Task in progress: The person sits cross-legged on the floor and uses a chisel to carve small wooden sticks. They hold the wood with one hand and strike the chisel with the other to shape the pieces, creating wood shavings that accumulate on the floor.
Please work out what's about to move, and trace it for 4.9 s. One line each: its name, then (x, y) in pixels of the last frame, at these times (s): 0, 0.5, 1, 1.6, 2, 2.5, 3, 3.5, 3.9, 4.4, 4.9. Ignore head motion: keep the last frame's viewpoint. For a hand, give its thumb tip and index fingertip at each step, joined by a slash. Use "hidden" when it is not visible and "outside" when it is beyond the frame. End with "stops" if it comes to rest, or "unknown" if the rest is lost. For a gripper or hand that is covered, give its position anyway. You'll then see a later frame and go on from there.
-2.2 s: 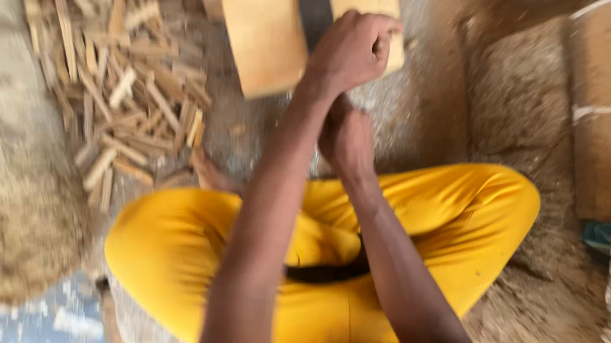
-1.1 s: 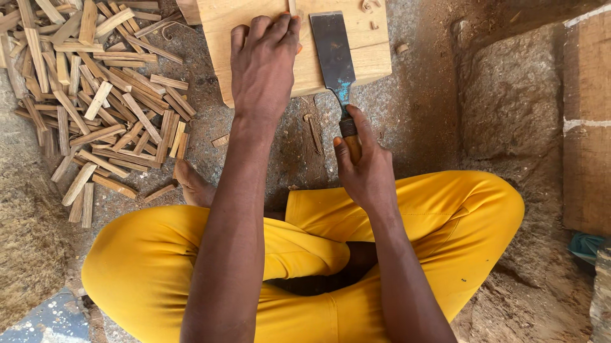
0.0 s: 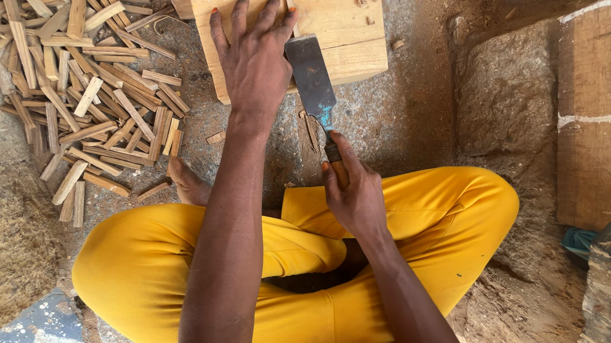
wide chisel with wooden handle: (321, 107) (308, 86) (301, 49) (336, 105) (329, 104) (313, 80) (298, 48) (353, 52) (343, 72) (342, 89) (318, 106)
left hand: (277, 52)/(290, 17) (314, 73)/(319, 52) (299, 55)/(309, 17) (262, 57)/(288, 3) (269, 47)/(291, 10) (272, 69)/(300, 42) (268, 38)/(289, 5) (290, 54)/(293, 12) (290, 45)/(288, 19) (289, 45)/(291, 27) (273, 48)/(291, 18)
right hand: (327, 166)/(334, 134) (318, 150)/(329, 111) (308, 110)/(313, 73) (339, 160)/(350, 132) (331, 163)/(339, 132) (319, 140)/(323, 105) (303, 112)/(310, 76) (339, 116)/(353, 87) (339, 132)/(354, 104) (342, 147)/(352, 119) (326, 169)/(332, 136)

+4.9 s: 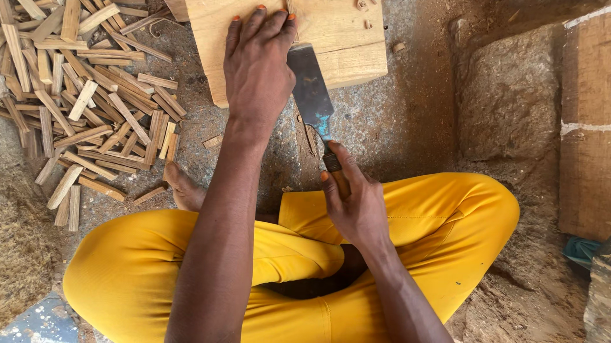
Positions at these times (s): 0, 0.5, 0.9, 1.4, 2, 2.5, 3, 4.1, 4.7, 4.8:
wide chisel with wooden handle: (318, 112) (315, 113) (315, 113) (314, 111) (306, 94) (296, 52) (339, 85) (324, 109) (310, 73) (311, 80)
thin wooden stick: (291, 17) (292, 19) (291, 18) (292, 20) (294, 14) (293, 14) (292, 14) (292, 17) (288, 5) (288, 5)
left hand: (272, 52)/(291, 21) (275, 53)/(291, 21) (276, 55)/(291, 22) (277, 55)/(290, 23) (354, 109)/(379, 101) (344, 47)/(371, 42) (280, 57)/(285, 29) (281, 64)/(291, 29) (321, 93)/(323, 71) (316, 92)/(319, 79)
right hand: (325, 176)/(332, 143) (323, 176)/(329, 142) (321, 174)/(329, 142) (321, 175)/(328, 141) (315, 166)/(319, 144) (302, 117)/(306, 94) (342, 146)/(352, 120) (330, 168)/(337, 138) (325, 148)/(328, 121) (321, 144)/(325, 117)

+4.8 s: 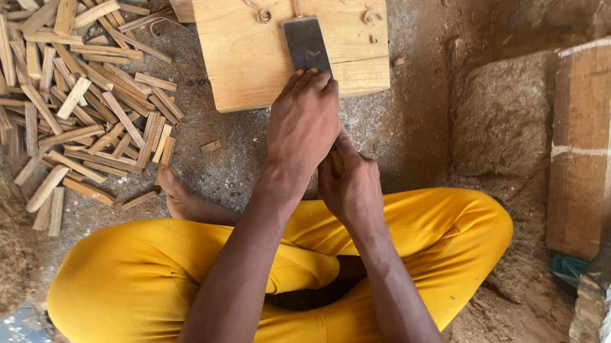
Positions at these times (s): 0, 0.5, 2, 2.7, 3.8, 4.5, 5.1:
wide chisel with wooden handle: (318, 84) (308, 59) (325, 116) (321, 102) (377, 77) (349, 105) (327, 118)
thin wooden stick: (297, 9) hidden (296, 18) (301, 19) (301, 10) (301, 23) (304, 27)
left hand: (321, 97)/(325, 83) (283, 60)/(304, 32) (282, 59)/(292, 22) (315, 95)/(316, 72) (304, 50)/(301, 21) (292, 52)/(304, 26) (285, 60)/(301, 22)
right hand: (326, 150)/(331, 122) (313, 118)/(320, 85) (328, 177)/(336, 147) (325, 166)/(334, 131) (360, 140)/(374, 111) (346, 165)/(359, 137) (331, 179)/(340, 146)

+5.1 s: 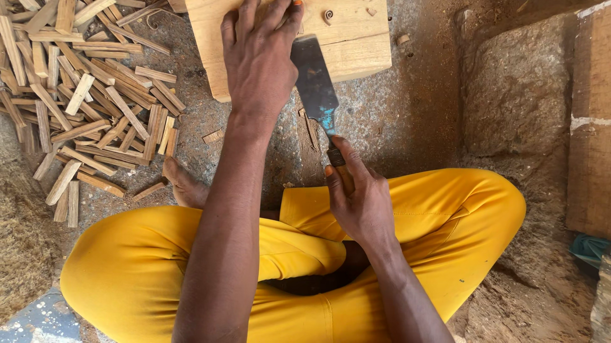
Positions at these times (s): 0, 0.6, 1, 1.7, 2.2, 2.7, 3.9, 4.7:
wide chisel with wooden handle: (323, 107) (321, 105) (321, 104) (320, 103) (323, 102) (330, 100) (302, 43) (336, 105)
thin wooden stick: (298, 13) (297, 16) (297, 15) (298, 16) (296, 21) (296, 21) hidden (292, 1)
left hand: (281, 49)/(295, 8) (285, 46)/(294, 4) (286, 46)/(295, 2) (282, 45)/(294, 1) (323, 101)/(319, 81) (330, 99)/(322, 76) (303, 33)/(299, 12) (259, 50)/(290, 0)
right hand: (329, 170)/(337, 136) (329, 170)/(335, 138) (328, 170)/(335, 136) (327, 166)/(335, 133) (334, 165)/(344, 133) (343, 157)/(352, 128) (306, 105)/(314, 69) (341, 163)/(352, 132)

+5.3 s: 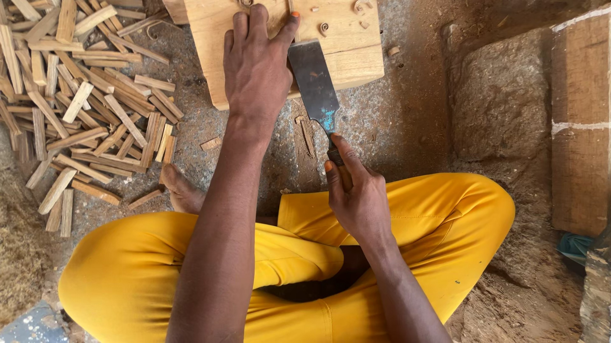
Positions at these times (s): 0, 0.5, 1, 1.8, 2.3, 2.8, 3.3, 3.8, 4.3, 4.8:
wide chisel with wooden handle: (324, 109) (314, 83) (311, 58) (328, 113) (322, 92) (303, 57) (344, 65) (334, 86) (329, 112) (321, 111)
thin wooden stick: (291, 16) (286, 10) (291, 18) (299, 29) (296, 17) (296, 21) (296, 24) (291, 18) (294, 25) (294, 26)
left hand: (273, 55)/(291, 21) (281, 78)/(302, 42) (286, 63)/(287, 1) (276, 50)/(294, 14) (272, 61)/(301, 13) (283, 71)/(290, 17) (295, 57)/(289, 17) (291, 49)/(289, 25) (276, 53)/(290, 23) (281, 56)/(290, 23)
right hand: (328, 165)/(336, 136) (316, 138)/(322, 105) (320, 114)/(327, 84) (333, 169)/(342, 141) (330, 145)/(334, 117) (310, 112)/(314, 81) (337, 118)/(349, 92) (336, 144)/(347, 119) (334, 168)/(341, 142) (328, 166)/(335, 139)

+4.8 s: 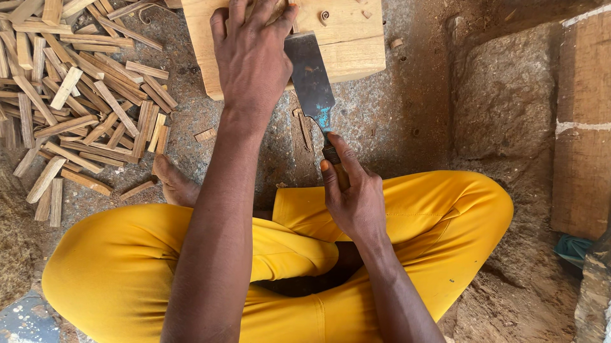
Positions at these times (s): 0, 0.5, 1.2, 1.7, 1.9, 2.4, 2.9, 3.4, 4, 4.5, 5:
wide chisel with wooden handle: (318, 105) (313, 103) (314, 102) (313, 103) (314, 103) (314, 103) (318, 99) (315, 96) (305, 78) (303, 41) (377, 69)
left hand: (278, 45)/(288, 9) (278, 40)/(287, 6) (280, 44)/(288, 3) (278, 42)/(288, 1) (279, 42)/(288, 1) (278, 43)/(288, 0) (277, 41)/(286, 3) (272, 39)/outside (311, 66)/(311, 55) (302, 25)/(307, 19) (281, 31)/(298, 10)
right hand: (324, 163)/(332, 134) (321, 165)/(330, 135) (321, 164)/(330, 134) (321, 164)/(329, 134) (321, 164)/(330, 134) (321, 164)/(330, 134) (332, 156)/(339, 130) (325, 154)/(331, 126) (310, 141)/(319, 113) (305, 103)/(314, 68) (362, 134)/(376, 104)

